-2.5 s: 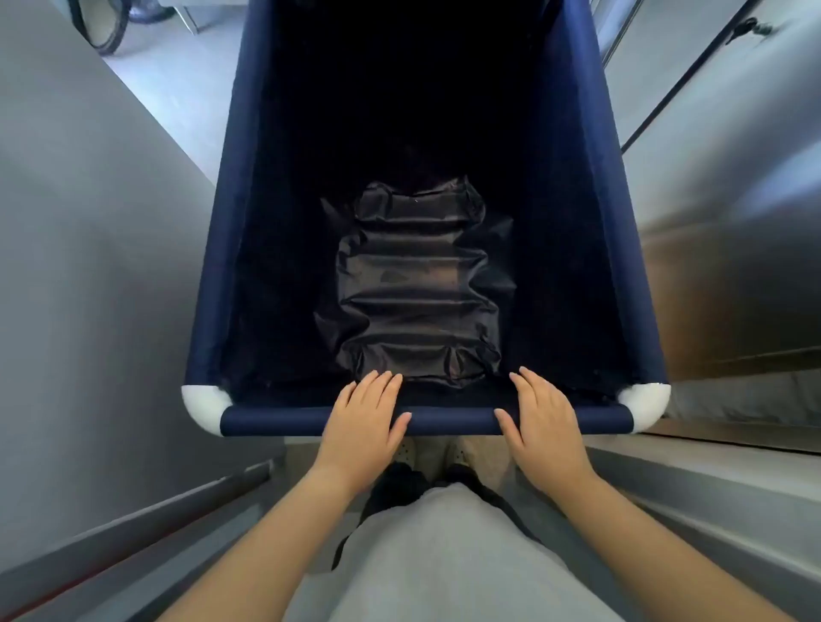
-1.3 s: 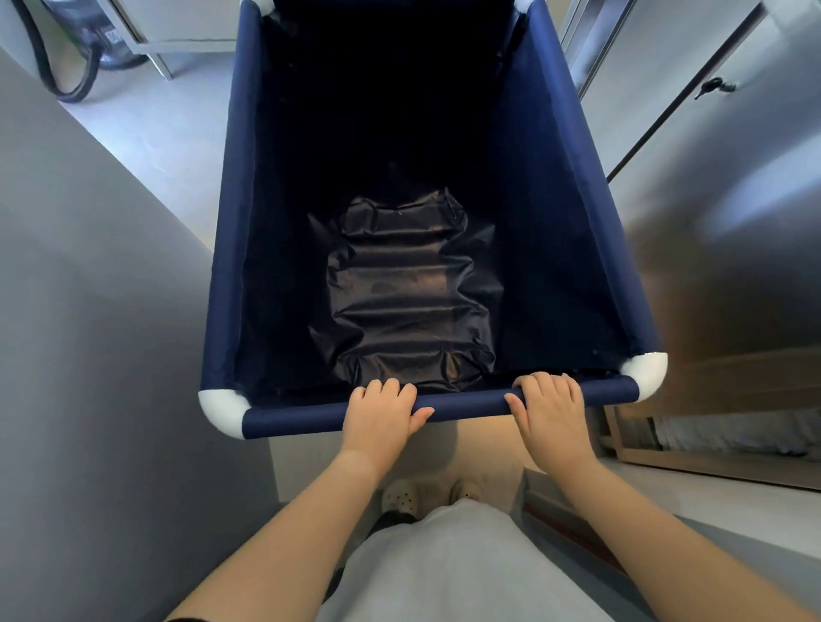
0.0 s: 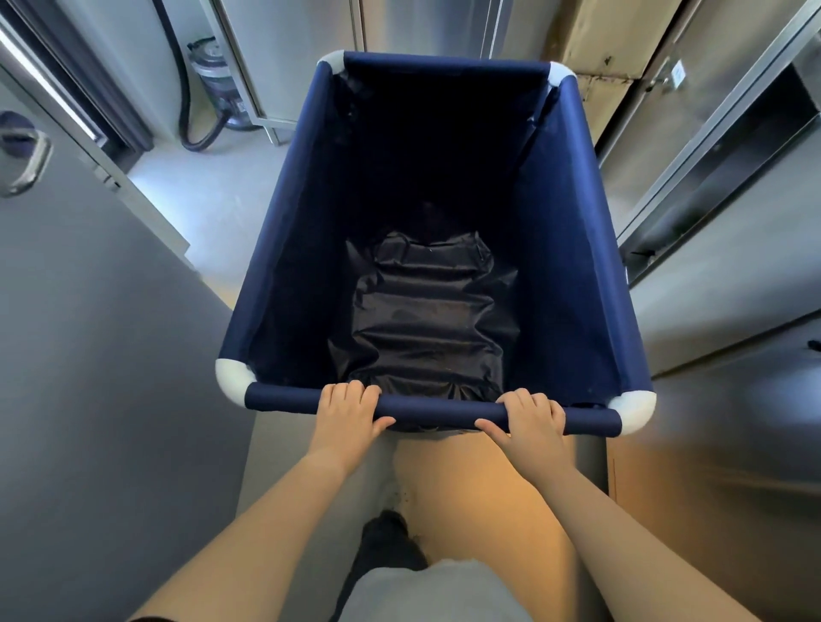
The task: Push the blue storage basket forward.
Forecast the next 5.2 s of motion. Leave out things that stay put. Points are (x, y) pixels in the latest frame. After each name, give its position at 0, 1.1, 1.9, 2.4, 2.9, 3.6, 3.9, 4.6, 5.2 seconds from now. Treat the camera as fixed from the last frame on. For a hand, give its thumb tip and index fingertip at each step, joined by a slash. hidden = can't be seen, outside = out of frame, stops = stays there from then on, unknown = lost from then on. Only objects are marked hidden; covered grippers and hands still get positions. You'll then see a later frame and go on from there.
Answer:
blue fabric storage basket cart: (439, 237) (408, 128) (363, 100) (324, 72) (307, 63) (288, 49) (285, 38) (300, 10) (307, 6)
left hand: (388, 422)/(368, 399) (419, 277)/(395, 271) (418, 235)/(397, 233) (390, 181)/(371, 188) (379, 177)/(360, 179) (369, 157)/(352, 162) (365, 125)/(350, 137) (388, 84)/(375, 96) (404, 73)/(390, 80)
right hand: (480, 416)/(499, 409) (486, 250)/(499, 245) (465, 185)/(470, 179) (433, 147)/(436, 144) (411, 124)/(412, 123) (397, 109)/(402, 109) (396, 91)/(400, 95) (406, 55)/(406, 57) (413, 38)/(414, 37)

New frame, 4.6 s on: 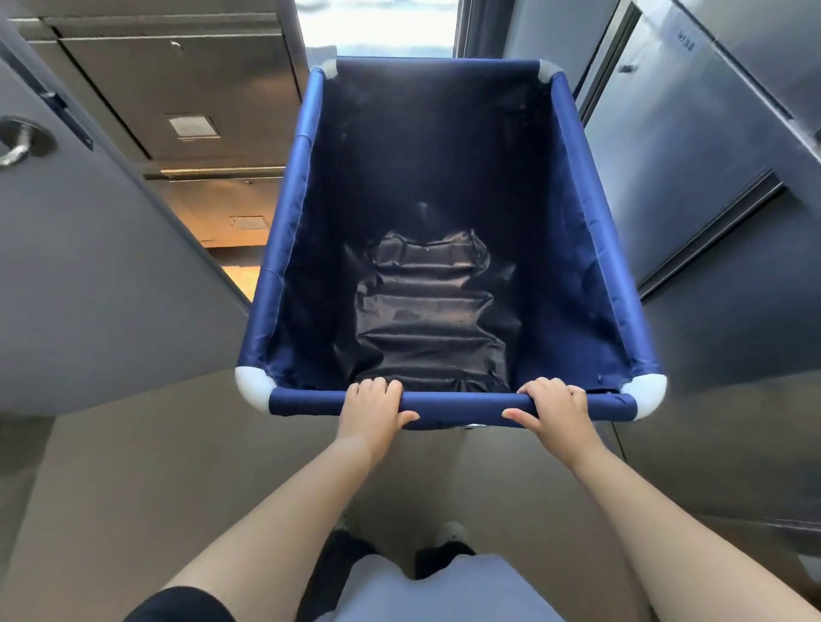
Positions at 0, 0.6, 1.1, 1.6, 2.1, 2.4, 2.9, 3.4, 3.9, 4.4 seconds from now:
blue fabric storage basket cart: (445, 237) (467, 240) (491, 272) (500, 313) (486, 298) (479, 272) (495, 218) (491, 163) (480, 117) (474, 74)
left hand: (414, 406)/(391, 393) (465, 418)/(440, 401) (457, 455)/(436, 427) (395, 474)/(381, 443) (400, 463)/(385, 434) (409, 439)/(393, 413) (418, 362)/(399, 340) (430, 297)/(410, 282) (434, 239)/(415, 228) (437, 187)/(419, 179)
right hand: (505, 407)/(520, 403) (554, 404)/(579, 399) (553, 451)/(588, 445) (543, 506)/(580, 477) (544, 478)/(581, 460) (549, 446)/(587, 431) (542, 368)/(576, 361) (540, 297)/(571, 292) (534, 235)/(561, 231) (528, 178)/(551, 178)

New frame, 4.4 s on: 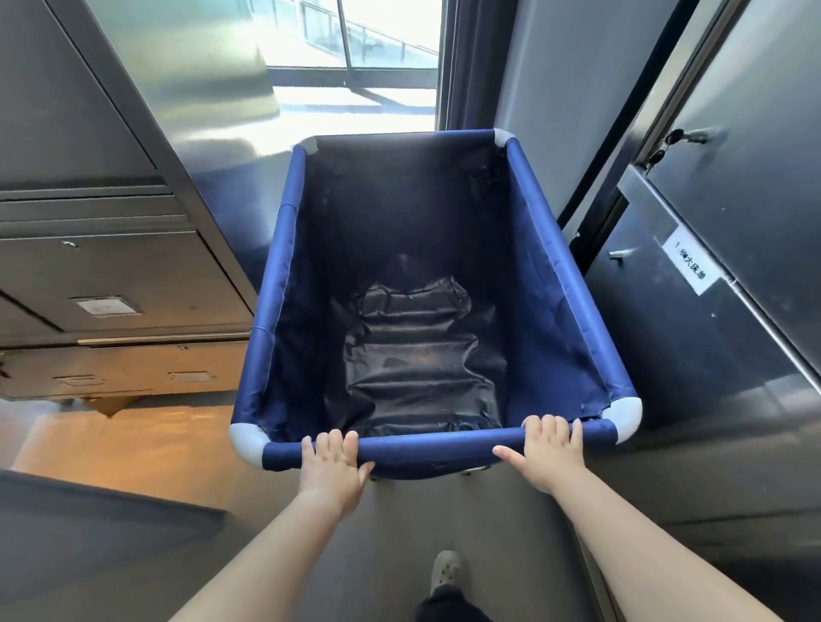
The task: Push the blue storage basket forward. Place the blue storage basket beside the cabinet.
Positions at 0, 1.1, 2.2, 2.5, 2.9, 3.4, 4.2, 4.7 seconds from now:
blue fabric storage basket cart: (421, 295) (412, 211) (416, 207) (430, 207) (443, 205) (437, 206) (427, 210) (423, 208)
left hand: (369, 456)/(348, 432) (369, 333)/(351, 327) (426, 339)/(419, 310) (466, 333)/(457, 304) (443, 327)/(429, 300) (429, 328)/(423, 315) stops
right hand: (494, 442)/(527, 427) (471, 324)/(500, 317) (524, 329)/(544, 314) (548, 341)/(555, 316) (546, 330)/(550, 317) (541, 340)/(552, 326) (533, 327)/(548, 316) (530, 325)/(549, 315)

